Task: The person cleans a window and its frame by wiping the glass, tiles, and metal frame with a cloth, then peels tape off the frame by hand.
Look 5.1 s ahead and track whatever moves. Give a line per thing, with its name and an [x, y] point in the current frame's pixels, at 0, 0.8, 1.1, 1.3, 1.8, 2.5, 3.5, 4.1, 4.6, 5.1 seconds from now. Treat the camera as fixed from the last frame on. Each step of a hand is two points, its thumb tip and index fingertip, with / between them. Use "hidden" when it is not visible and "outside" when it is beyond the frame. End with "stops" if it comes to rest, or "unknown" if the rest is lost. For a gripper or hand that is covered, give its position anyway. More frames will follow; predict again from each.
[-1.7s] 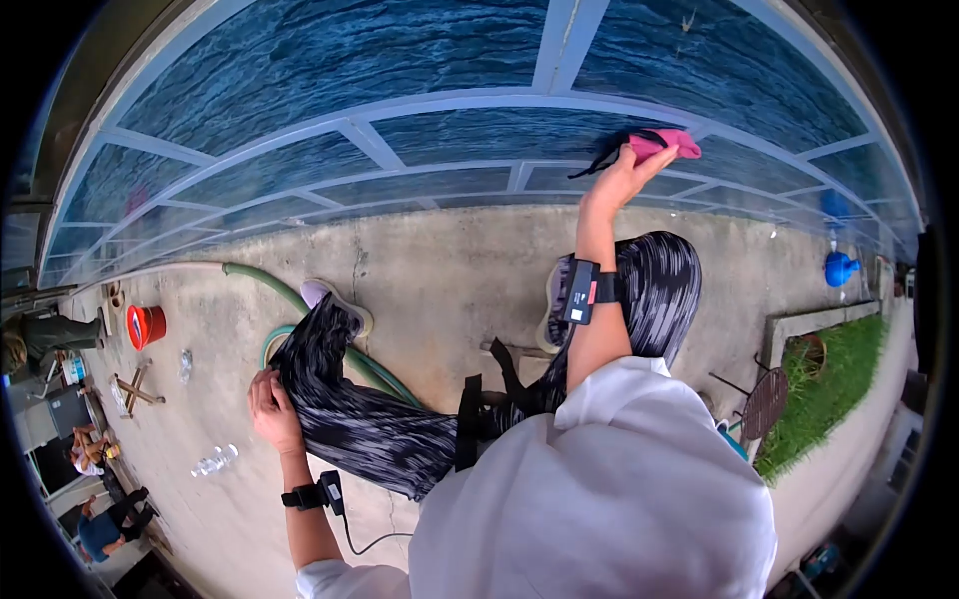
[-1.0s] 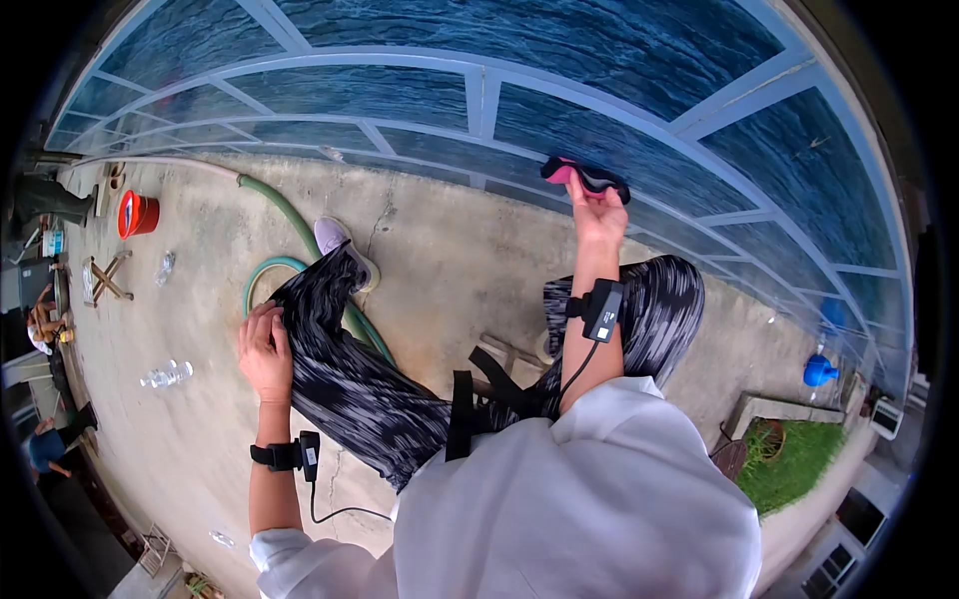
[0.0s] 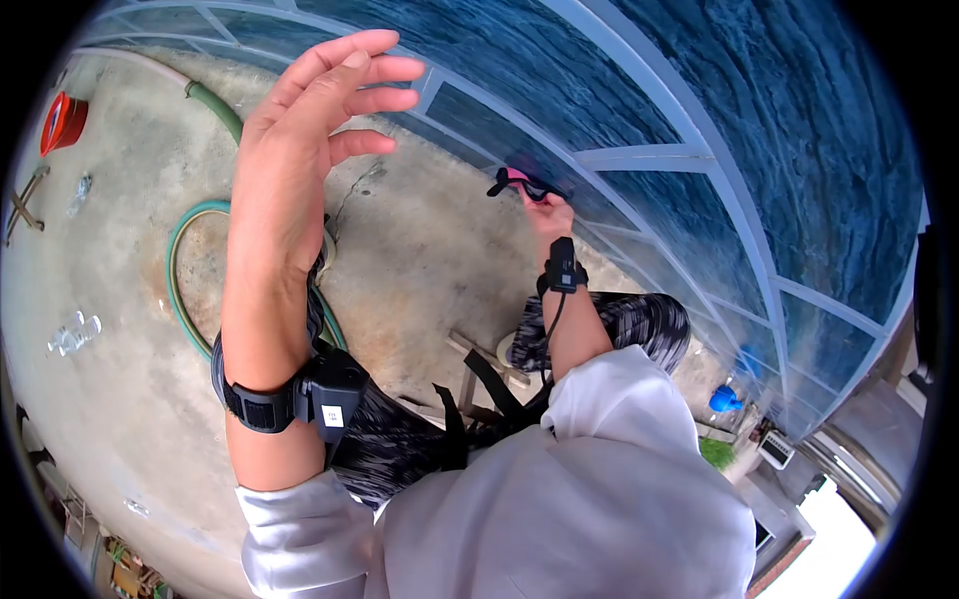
pink and gray cleaning cloth: [524, 183] [473, 128] [430, 104] [530, 161] [336, 70] [305, 88] [232, 56] [451, 161] [505, 258] [540, 315]
left hand: [364, 55]/[396, 43] [257, 40]/[280, 24] [233, 43]/[260, 23] [210, 55]/[245, 24] [369, 66]/[403, 54] [334, 66]/[358, 46] [241, 76]/[238, 51] [284, 42]/[294, 7] [404, 128]/[416, 106] [517, 295]/[528, 297]
right hand: [551, 190]/[549, 173] [507, 139]/[490, 128] [466, 117]/[448, 108] [553, 169]/[537, 157] [369, 63]/[345, 56] [314, 77]/[316, 73] [250, 51]/[244, 47] [458, 165]/[444, 156] [552, 281]/[537, 254] [591, 356]/[550, 319]

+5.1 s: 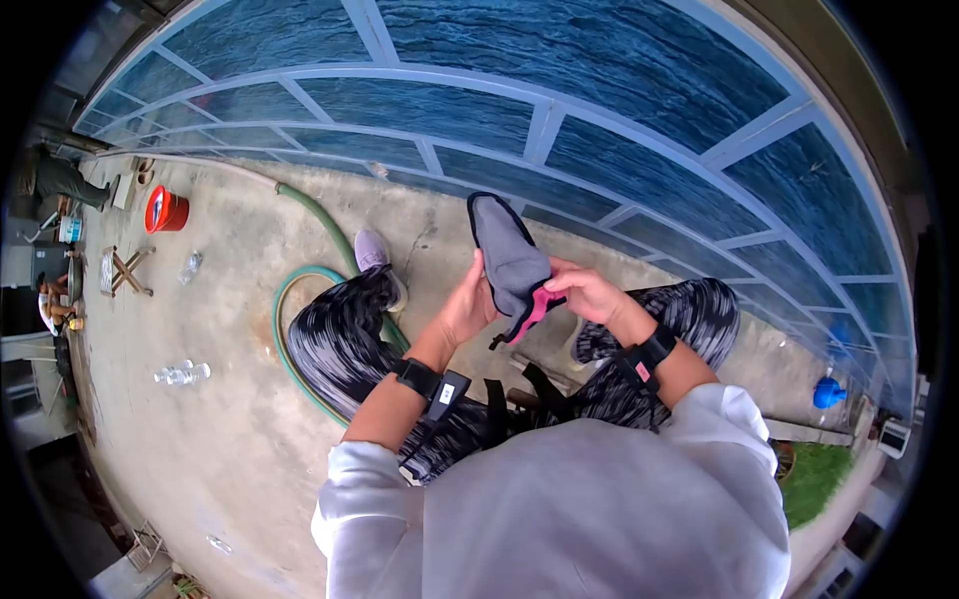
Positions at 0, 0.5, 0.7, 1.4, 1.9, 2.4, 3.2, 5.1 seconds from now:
pink and gray cleaning cloth: [512, 267] [524, 301] [519, 285] [564, 293] [561, 268] [612, 306] [749, 340] hidden
left hand: [491, 254]/[520, 269] [518, 298]/[515, 286] [496, 260]/[506, 263] [560, 280]/[557, 259] [521, 256]/[520, 255] [578, 306]/[576, 256] [713, 93]/[757, 28] unknown
right hand: [546, 278]/[518, 265] [544, 272]/[534, 268] [561, 253]/[546, 257] [586, 282]/[555, 267] [598, 281]/[596, 256] [652, 272]/[637, 259] [761, 356]/[754, 334] unknown

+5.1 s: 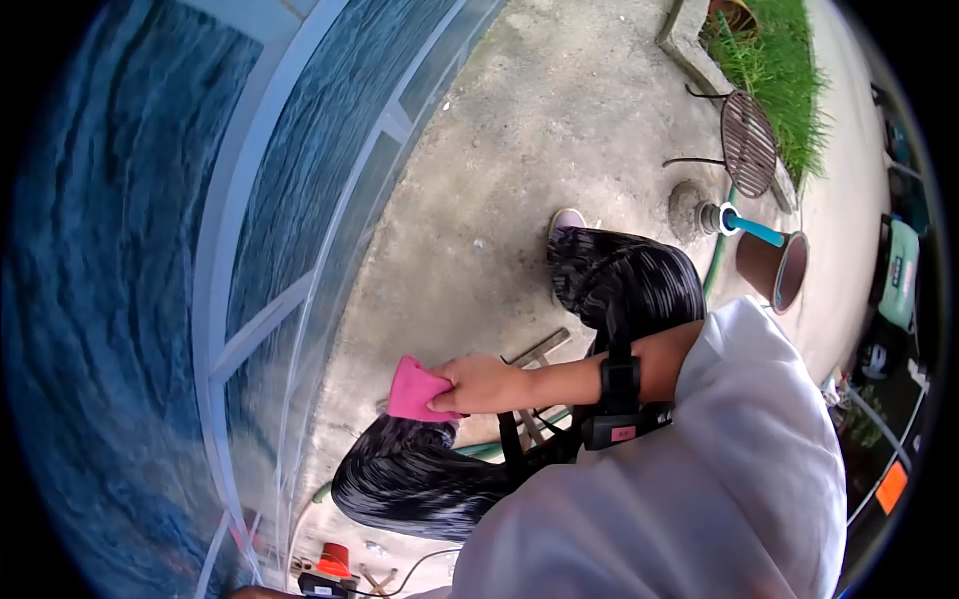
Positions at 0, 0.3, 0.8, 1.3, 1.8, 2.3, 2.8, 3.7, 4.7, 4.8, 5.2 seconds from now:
pink and gray cleaning cloth: hidden [471, 401] [446, 399] [506, 306] [550, 346] [586, 282] [613, 230] hidden hidden hidden hidden

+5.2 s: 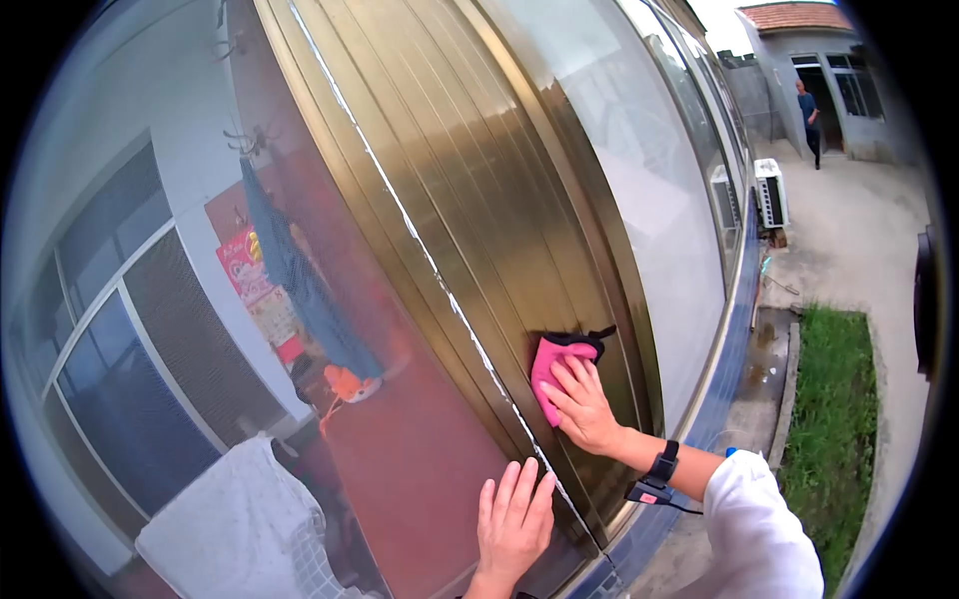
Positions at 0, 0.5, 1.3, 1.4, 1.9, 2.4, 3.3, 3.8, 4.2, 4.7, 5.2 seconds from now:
pink and gray cleaning cloth: [563, 373] [515, 257] [608, 485] [607, 486] [621, 495] [640, 462] [666, 444] [667, 444] [665, 436] [665, 444] [665, 455]
left hand: [545, 500]/[551, 474] [515, 524]/[519, 501] [523, 364]/[526, 337] [514, 358]/[520, 332] [515, 367]/[523, 346] [540, 368]/[526, 357] [536, 363]/[518, 354] [539, 362]/[521, 353] [541, 359]/[526, 351] [535, 362]/[520, 357] [533, 363]/[521, 357]
right hand: [557, 412]/[541, 384] [500, 309]/[486, 267] [595, 491]/[600, 482] [594, 494]/[600, 482] [611, 493]/[622, 490] [643, 449]/[641, 447] [668, 437]/[666, 431] [667, 439]/[666, 431] [667, 436]/[664, 426] [668, 447]/[664, 434] [669, 451]/[664, 443]

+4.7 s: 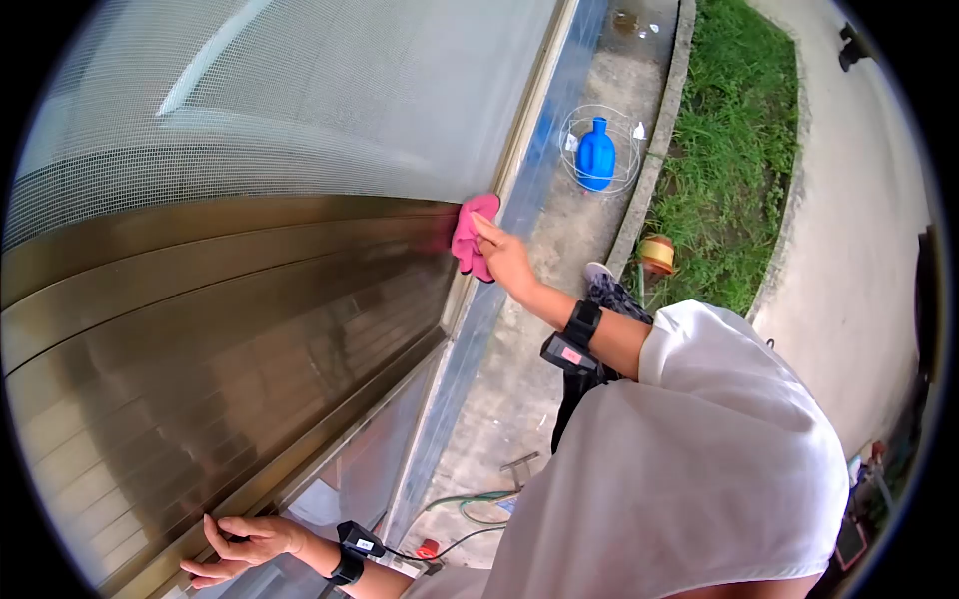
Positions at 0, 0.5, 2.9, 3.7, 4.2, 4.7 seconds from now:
left hand: [214, 519]/[200, 511] [216, 525]/[202, 516] outside outside outside outside

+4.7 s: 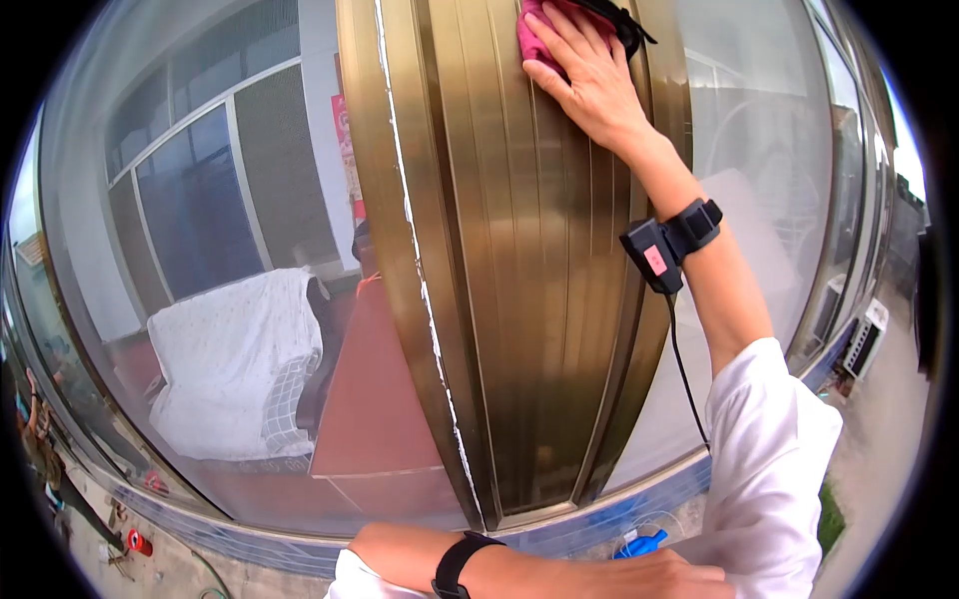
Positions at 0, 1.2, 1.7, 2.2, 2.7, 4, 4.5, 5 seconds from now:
pink and gray cleaning cloth: [572, 33] [530, 177] [528, 313] [519, 115] outside [491, 27] hidden hidden
left hand: outside [484, 209]/[497, 184] [557, 382]/[561, 334] [546, 155]/[526, 75] outside [504, 57]/[523, 4] unknown
right hand: [531, 68]/[535, 17] [487, 248]/[483, 199] [524, 374]/[511, 336] [639, 267]/[636, 256] [633, 263]/[626, 218] outside stops

